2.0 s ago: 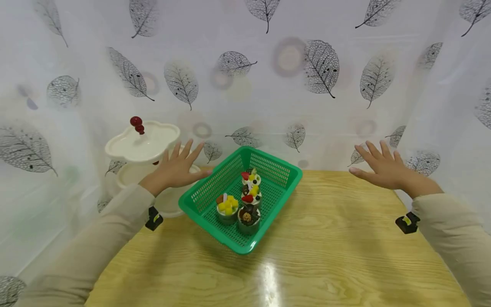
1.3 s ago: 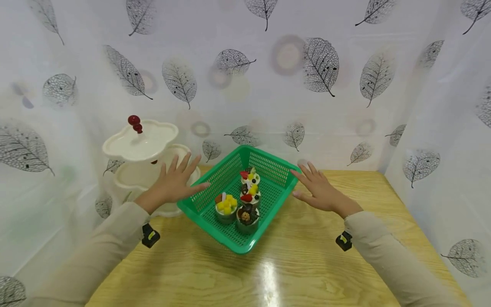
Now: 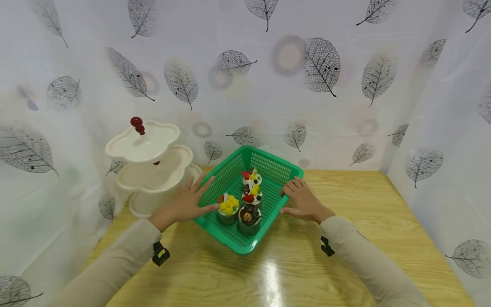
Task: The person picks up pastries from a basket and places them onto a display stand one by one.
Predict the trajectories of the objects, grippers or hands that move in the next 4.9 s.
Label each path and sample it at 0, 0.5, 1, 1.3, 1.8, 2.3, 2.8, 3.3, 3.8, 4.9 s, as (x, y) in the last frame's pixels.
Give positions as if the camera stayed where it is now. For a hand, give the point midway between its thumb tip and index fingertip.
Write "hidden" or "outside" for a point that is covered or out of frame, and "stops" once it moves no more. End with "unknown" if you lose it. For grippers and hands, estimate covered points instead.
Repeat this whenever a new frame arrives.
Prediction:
chocolate cookie-topped pastry cup: (249, 219) (249, 219) (249, 219) (249, 219) (249, 217) (250, 217) (250, 215) (249, 203) (229, 188) (150, 140)
left hand: (215, 191) (234, 204) (247, 214) (250, 214) (250, 218) (250, 219) (252, 211) (250, 196) (225, 180) (144, 138)

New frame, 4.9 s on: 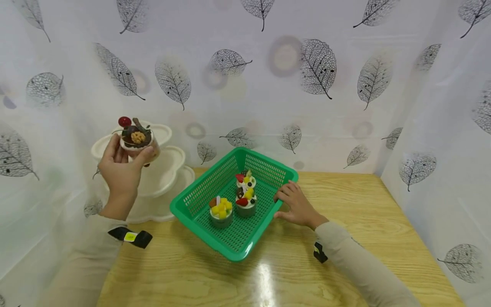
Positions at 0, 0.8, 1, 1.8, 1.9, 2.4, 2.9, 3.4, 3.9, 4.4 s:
left hand: (133, 140) (127, 137) (132, 137) (134, 141) (134, 141) (126, 138) (153, 143) (207, 182) (220, 201) (219, 209)

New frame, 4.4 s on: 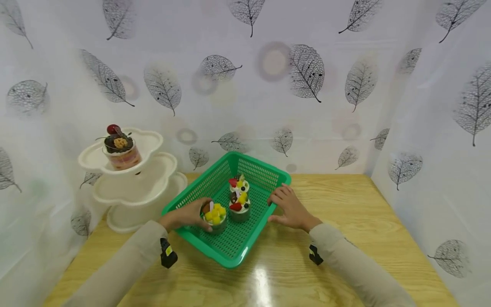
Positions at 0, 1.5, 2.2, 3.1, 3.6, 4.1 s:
yellow mango-topped pastry cup: (216, 217) (216, 211) (200, 188) (156, 179) (150, 185) (145, 184)
left hand: (212, 215) (214, 211) (200, 188) (154, 181) (146, 185) (143, 185)

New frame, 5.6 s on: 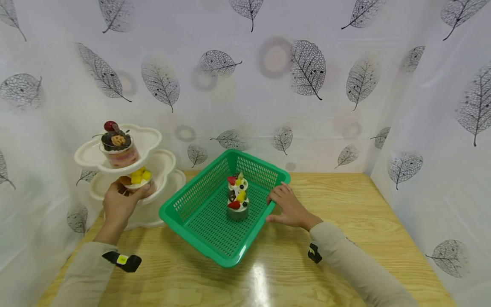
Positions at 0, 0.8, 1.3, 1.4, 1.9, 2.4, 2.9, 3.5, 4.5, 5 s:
left hand: (135, 180) (132, 183) (145, 200) (159, 201) (220, 203) (233, 198) (235, 185) (231, 203) (236, 205) (235, 197)

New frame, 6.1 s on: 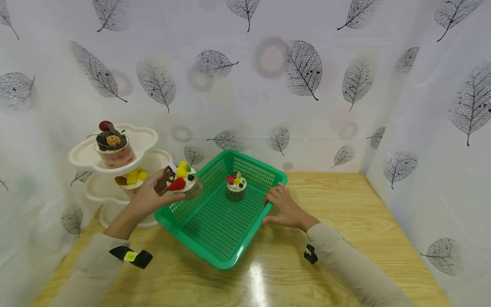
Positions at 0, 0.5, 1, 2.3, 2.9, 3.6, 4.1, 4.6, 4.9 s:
strawberry cream pastry cup with chocolate curl: (183, 182) (136, 187) (92, 196) (88, 187) (95, 183) (97, 184) (96, 185) (97, 185) (101, 187)
left hand: (179, 181) (132, 193) (88, 203) (89, 187) (94, 180) (95, 179) (95, 180) (89, 181) (67, 179)

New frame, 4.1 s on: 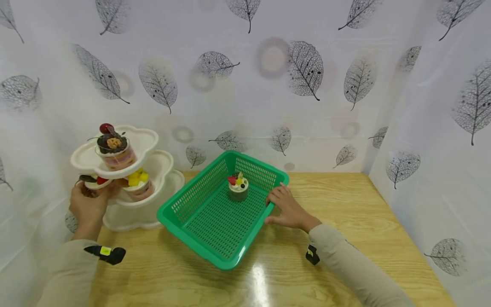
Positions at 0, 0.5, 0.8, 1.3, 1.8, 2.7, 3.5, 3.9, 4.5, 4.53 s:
mixed fruit cream pastry cup: (239, 188) (239, 188) (239, 188) (239, 188) (239, 188) (239, 188) (238, 186) (238, 187) (238, 178) (237, 177)
left hand: (98, 181) (92, 181) (71, 180) (94, 146) (200, 125) (237, 174) (236, 185) (237, 185) (237, 178) (237, 177)

